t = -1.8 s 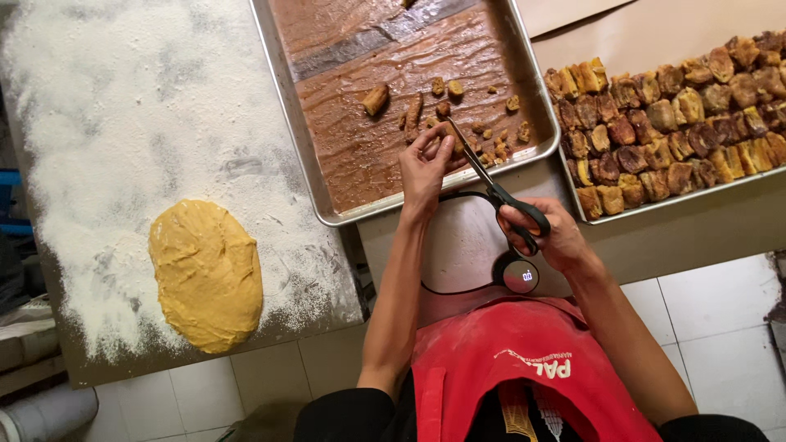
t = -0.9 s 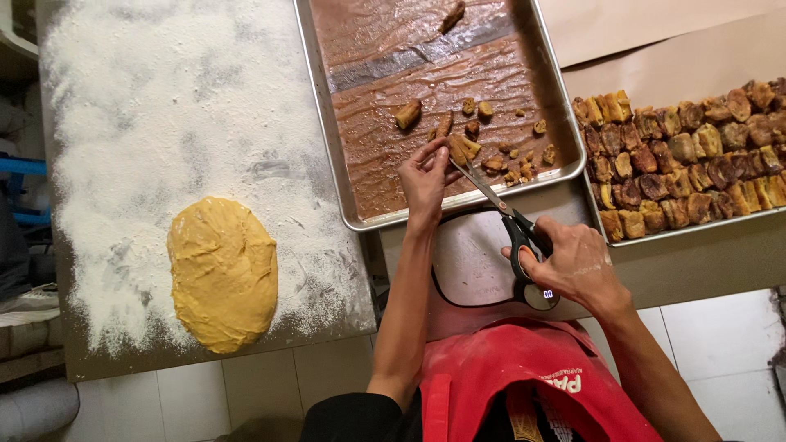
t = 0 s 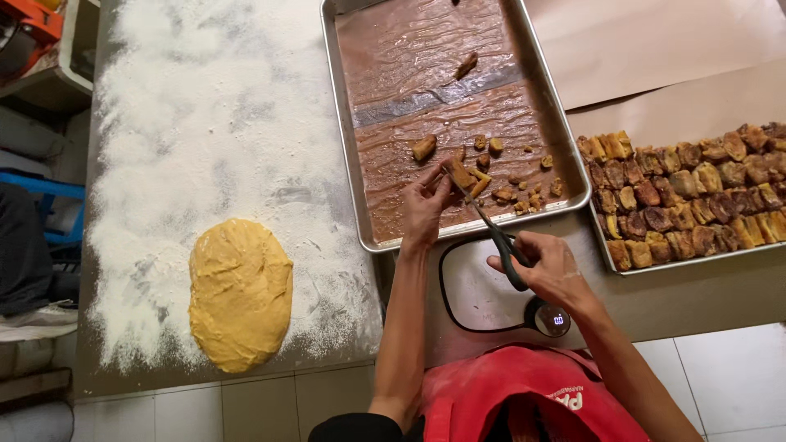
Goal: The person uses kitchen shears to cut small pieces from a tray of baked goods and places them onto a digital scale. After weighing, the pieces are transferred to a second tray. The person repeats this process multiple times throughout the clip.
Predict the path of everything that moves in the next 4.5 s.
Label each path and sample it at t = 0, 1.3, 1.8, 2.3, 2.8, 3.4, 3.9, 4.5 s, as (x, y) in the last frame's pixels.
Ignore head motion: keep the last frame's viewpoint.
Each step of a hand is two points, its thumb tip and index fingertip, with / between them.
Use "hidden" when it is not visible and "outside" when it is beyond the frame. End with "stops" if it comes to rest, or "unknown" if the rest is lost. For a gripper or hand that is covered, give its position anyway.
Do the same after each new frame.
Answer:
black-handled kitchen shears: (493, 228) (503, 225) (630, 207) outside (766, 214) (550, 230) (515, 223) (540, 249)
golden baked piece: (458, 174) (462, 183) (527, 147) (630, 142) (639, 143) stops
golden-brown baked chunk: (424, 147) (424, 147) (424, 147) (424, 147) (424, 147) (434, 154) (443, 188) (462, 189)
left hand: (452, 184)/(447, 164) (456, 180)/(453, 172) (528, 165)/(537, 153) (625, 143)/(634, 148) (577, 121)/(607, 111) (448, 155)/(440, 150) (474, 203)/(463, 184) (453, 192)/(454, 177)
right hand: (493, 266)/(518, 274) (507, 262)/(524, 261) (631, 244)/(643, 244) (759, 257)/(779, 273) (743, 249)/(765, 255) (553, 263)/(562, 266) (529, 256)/(539, 263) (562, 281)/(566, 296)

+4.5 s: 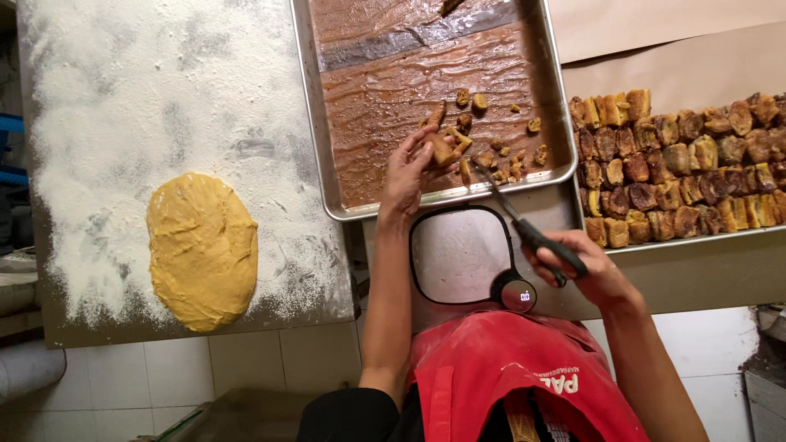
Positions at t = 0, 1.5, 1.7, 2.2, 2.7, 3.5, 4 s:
black-handled kitchen shears: (517, 222) (506, 214) (504, 222) (500, 216) (517, 182) (676, 255) (695, 208)
golden-brown baked chunk: (440, 150) (466, 158) (454, 155) (464, 163) (427, 157) (678, 83) (655, 104)
left hand: (431, 151)/(433, 133) (459, 166)/(455, 142) (445, 164)/(440, 142) (453, 175)/(454, 155) (437, 167)/(426, 150) (681, 86)/(678, 76) (615, 62)/(613, 40)
right hand: (535, 258)/(538, 273) (508, 252)/(525, 261) (519, 264)/(536, 262) (510, 256)/(530, 254) (525, 227)/(535, 227) (649, 287)/(669, 306) (680, 255)/(688, 251)

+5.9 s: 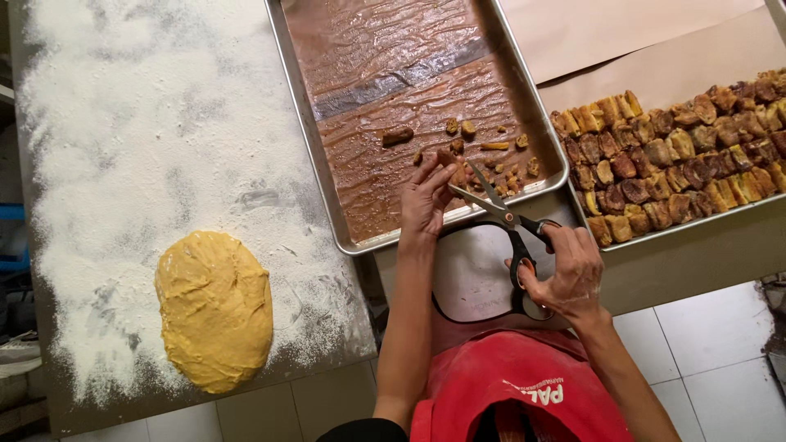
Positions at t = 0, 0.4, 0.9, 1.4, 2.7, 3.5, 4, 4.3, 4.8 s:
black-handled kitchen shears: (511, 221) (507, 222) (504, 216) (478, 223) (488, 167) (456, 129) (459, 151) (482, 163) (466, 220)
slender brown baked piece: (447, 161) (453, 166) (463, 176) (442, 194) (397, 200) (365, 171) hidden hidden hidden
dark brown baked piece: (397, 136) (397, 136) (397, 136) (397, 136) (397, 136) (392, 133) (386, 170) (401, 162) (414, 185)
left hand: (454, 174)/(441, 162) (458, 178)/(446, 168) (471, 200)/(462, 179) (439, 204)/(443, 196) (404, 208)/(402, 201) (378, 186)/(372, 173) (397, 175)/(393, 162) (403, 176)/(396, 165) (431, 188)/(419, 177)
right hand: (524, 269)/(540, 240) (528, 267)/(539, 239) (512, 261)/(524, 244) (485, 262)/(509, 245) (502, 200)/(527, 190) (487, 148)/(492, 130) (498, 148)/(502, 135) (513, 192)/(528, 172) (475, 259)/(487, 256)

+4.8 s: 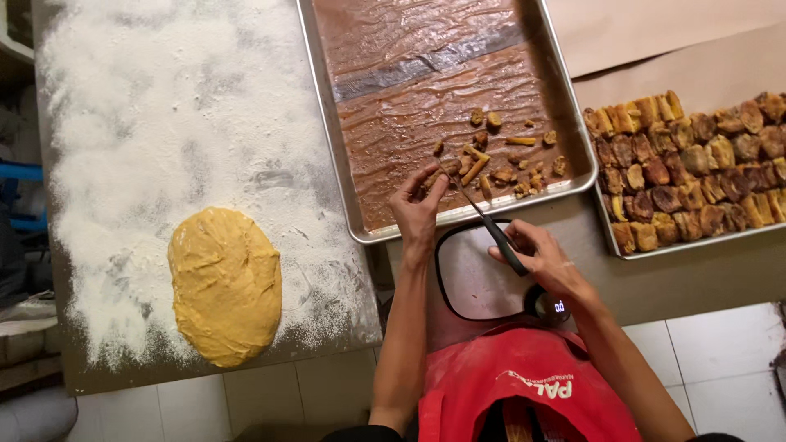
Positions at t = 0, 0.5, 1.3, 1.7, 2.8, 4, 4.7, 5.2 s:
black-handled kitchen shears: (485, 219) (493, 227) (537, 219) (563, 217) (606, 233) outside outside (617, 265)
dark brown baked piece: (435, 179) (434, 190) (423, 197) (439, 177) (500, 262) (692, 91) (689, 105) (689, 105)
left hand: (452, 183)/(440, 170) (449, 188)/(438, 178) (430, 191)/(425, 185) (454, 186)/(441, 168) (475, 262)/(473, 253) (698, 97)/(691, 79) (453, 160)/(442, 157) (342, 209)/(325, 209)
right hand: (492, 259)/(503, 257) (505, 260)/(510, 265) (542, 260)/(562, 258) (566, 255)/(567, 251) (589, 267)/(610, 277) outside (779, 195)/outside (640, 297)/(647, 300)

